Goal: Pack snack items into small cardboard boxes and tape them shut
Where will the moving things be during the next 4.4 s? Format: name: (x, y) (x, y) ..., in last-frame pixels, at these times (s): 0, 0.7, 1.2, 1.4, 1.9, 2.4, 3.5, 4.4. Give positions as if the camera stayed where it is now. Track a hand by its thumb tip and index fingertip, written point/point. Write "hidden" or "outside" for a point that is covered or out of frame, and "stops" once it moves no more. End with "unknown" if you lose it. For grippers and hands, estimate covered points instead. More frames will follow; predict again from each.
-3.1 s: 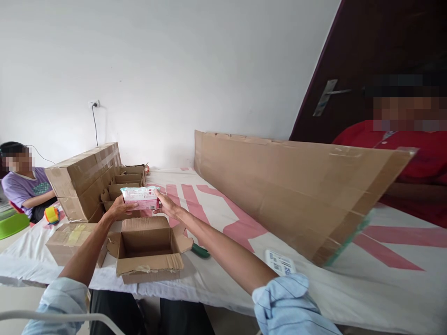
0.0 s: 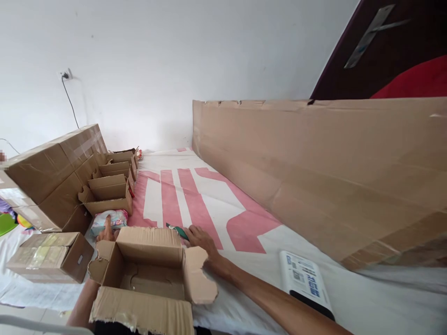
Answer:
small open cardboard box: (148, 277) (151, 276) (151, 278) (151, 280) (152, 272) (140, 248) (111, 211) (106, 216)
small cardboard box with yellowish tape: (52, 257) (52, 257) (52, 257) (52, 257) (52, 257) (52, 257) (52, 257) (62, 260)

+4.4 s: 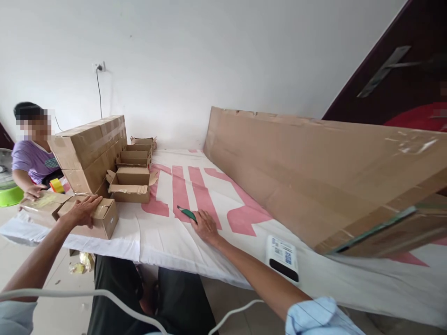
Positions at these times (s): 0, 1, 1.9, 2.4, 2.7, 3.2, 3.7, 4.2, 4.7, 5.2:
small cardboard box with yellowish tape: (91, 217) (131, 228) (131, 230) (143, 230) (146, 230) (146, 231) (148, 233) stops
green utility knife: (189, 214) (189, 215) (181, 213) (168, 213) (171, 213) (174, 213) (177, 219) (168, 212) (135, 224) (133, 222)
left hand: (89, 227)/(105, 199) (109, 215)/(107, 212) (103, 222)/(108, 218) (116, 227)/(115, 222) (123, 226)/(118, 222) (120, 225)/(119, 223) (123, 235)/(120, 230) (123, 233)/(125, 227) (123, 236)/(125, 228) (123, 238)/(125, 228)
right hand: (193, 218)/(191, 215) (192, 218)/(191, 216) (183, 218)/(182, 215) (169, 217)/(169, 217) (171, 218)/(172, 218) (176, 218)/(174, 216) (180, 225)/(178, 220) (174, 216)/(168, 213) (146, 222)/(143, 228) (145, 219)/(145, 228)

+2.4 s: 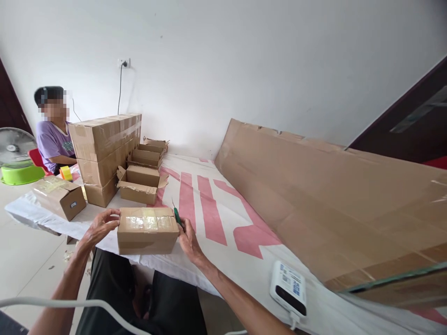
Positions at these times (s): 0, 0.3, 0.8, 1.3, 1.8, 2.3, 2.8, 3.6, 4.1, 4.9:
green utility knife: (177, 217) (180, 218) (183, 218) (185, 224) (179, 217) (145, 222) (143, 221) (165, 211) (203, 212) (216, 235)
left hand: (123, 222)/(121, 217) (129, 222)/(124, 217) (128, 220)/(125, 218) (129, 231)/(126, 226) (129, 229)/(130, 223) (128, 232)/(131, 224) (128, 234)/(131, 225) (130, 222)/(133, 218) (132, 219)/(135, 213) (132, 243)/(132, 202)
right hand: (176, 221)/(175, 220) (178, 223)/(178, 223) (183, 223)/(180, 220) (187, 231)/(184, 225) (184, 221)/(176, 217) (156, 222)/(151, 228) (155, 219)/(153, 229) (166, 209)/(177, 215) (203, 215)/(202, 217) (169, 243)/(168, 204)

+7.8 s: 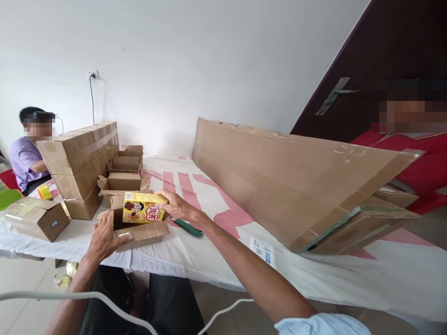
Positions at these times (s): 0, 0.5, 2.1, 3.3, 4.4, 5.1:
yellow snack box: (144, 207) (141, 206) (132, 201) stops
left hand: (128, 234)/(117, 211) (126, 214)/(117, 194) (129, 215)/(125, 208) stops
right hand: (158, 206)/(153, 198) (154, 200)/(147, 193) (136, 204)/(135, 198) (136, 204)/(134, 199) (136, 204)/(135, 197) (136, 204)/(135, 194)

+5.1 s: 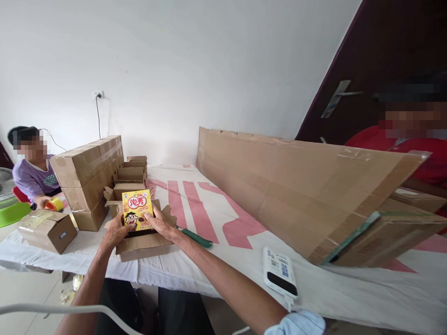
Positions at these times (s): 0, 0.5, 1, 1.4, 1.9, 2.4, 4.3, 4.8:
small cardboard box with yellowish tape: (143, 241) (143, 241) (146, 243) (148, 245) (152, 229) (169, 231) (192, 199) (191, 198)
yellow snack box: (138, 209) (134, 207) (88, 194) (90, 197) (92, 199) (103, 208) (128, 214) (131, 210)
left hand: (137, 225)/(131, 218) (134, 216)/(129, 214) (93, 206)/(87, 199) (94, 209)/(88, 204) (98, 212)/(90, 205) (105, 220)/(96, 215) (128, 223)/(120, 210) (132, 215)/(125, 204)

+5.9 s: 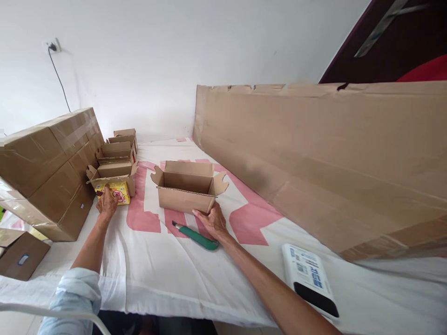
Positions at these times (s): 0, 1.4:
left hand: (117, 195)/(110, 187) (166, 204)/(163, 187)

